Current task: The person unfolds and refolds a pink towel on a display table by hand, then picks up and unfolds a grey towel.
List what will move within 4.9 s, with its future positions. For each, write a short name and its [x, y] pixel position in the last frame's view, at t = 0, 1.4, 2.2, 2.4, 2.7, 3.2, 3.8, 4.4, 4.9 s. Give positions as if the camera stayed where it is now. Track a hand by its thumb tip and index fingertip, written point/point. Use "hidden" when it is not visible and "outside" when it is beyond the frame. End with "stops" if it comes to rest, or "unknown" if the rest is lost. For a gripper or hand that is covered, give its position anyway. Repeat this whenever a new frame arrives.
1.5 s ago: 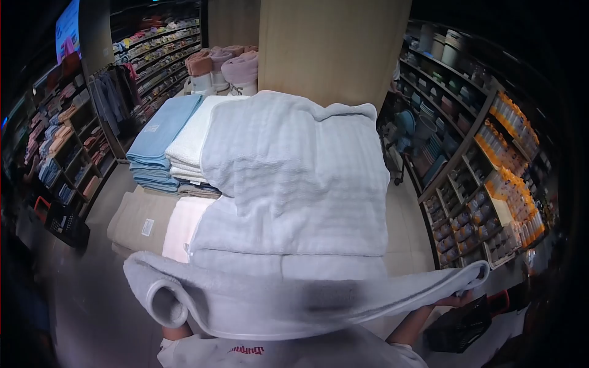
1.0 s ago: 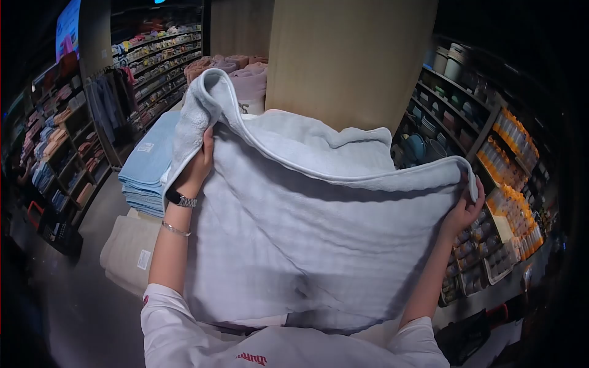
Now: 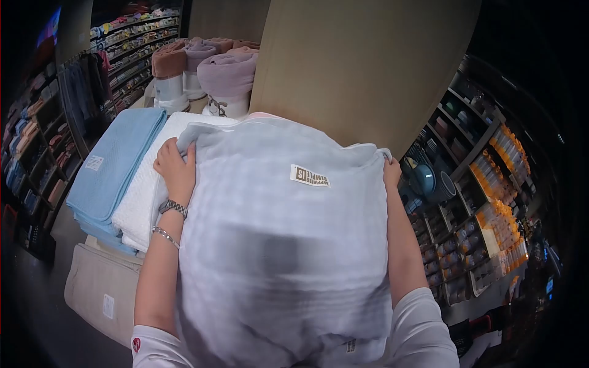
light grey ribbed towel: [283, 239] [303, 324] [355, 340] [364, 353] [340, 345] [381, 343] [344, 322] hidden hidden
left hand: [193, 147]/[176, 140] [152, 184]/[163, 167] unknown
right hand: [385, 155]/[386, 159] [470, 293]/[473, 284] [548, 186]/[540, 185] [551, 193]/[544, 187] [536, 192]/[532, 187] unknown

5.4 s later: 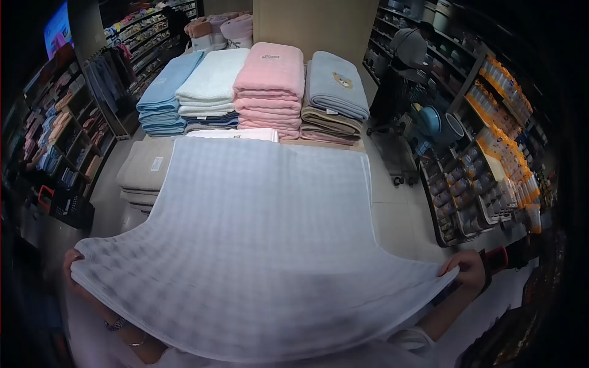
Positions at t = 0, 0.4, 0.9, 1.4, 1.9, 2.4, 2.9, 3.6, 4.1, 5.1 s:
light grey ribbed towel: [269, 248] [260, 205] [259, 160] [266, 178] [267, 161] [262, 163] [264, 180] [262, 166] [251, 143] [264, 173]
left hand: [80, 262]/[75, 250] [99, 237]/[98, 231] [115, 147]/[113, 143] [186, 144]/[180, 143] [158, 157]/[157, 152] [163, 138]/[160, 131] [181, 153]/[178, 149] [171, 161]/[169, 155] [130, 156]/[126, 154] [167, 206]/[161, 205]
right hand: [447, 276]/[449, 272] [430, 251]/[429, 248] [396, 139]/[394, 138] [352, 156]/[357, 157] [382, 162]/[382, 162] [382, 164]/[380, 168] [363, 165]/[367, 167] [394, 179]/[398, 173] [454, 153]/[453, 147] [368, 220]/[372, 216]

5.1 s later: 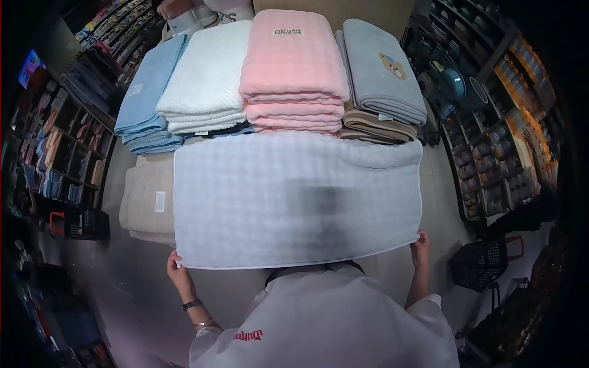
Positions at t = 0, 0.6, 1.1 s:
light grey ribbed towel: [299, 201] [306, 164] [307, 98]
left hand: [187, 258]/[181, 260] [88, 184]/[79, 189] [42, 129]/[35, 129]
right hand: [412, 238]/[416, 233] [509, 177]/[513, 169] [532, 138]/[536, 131]

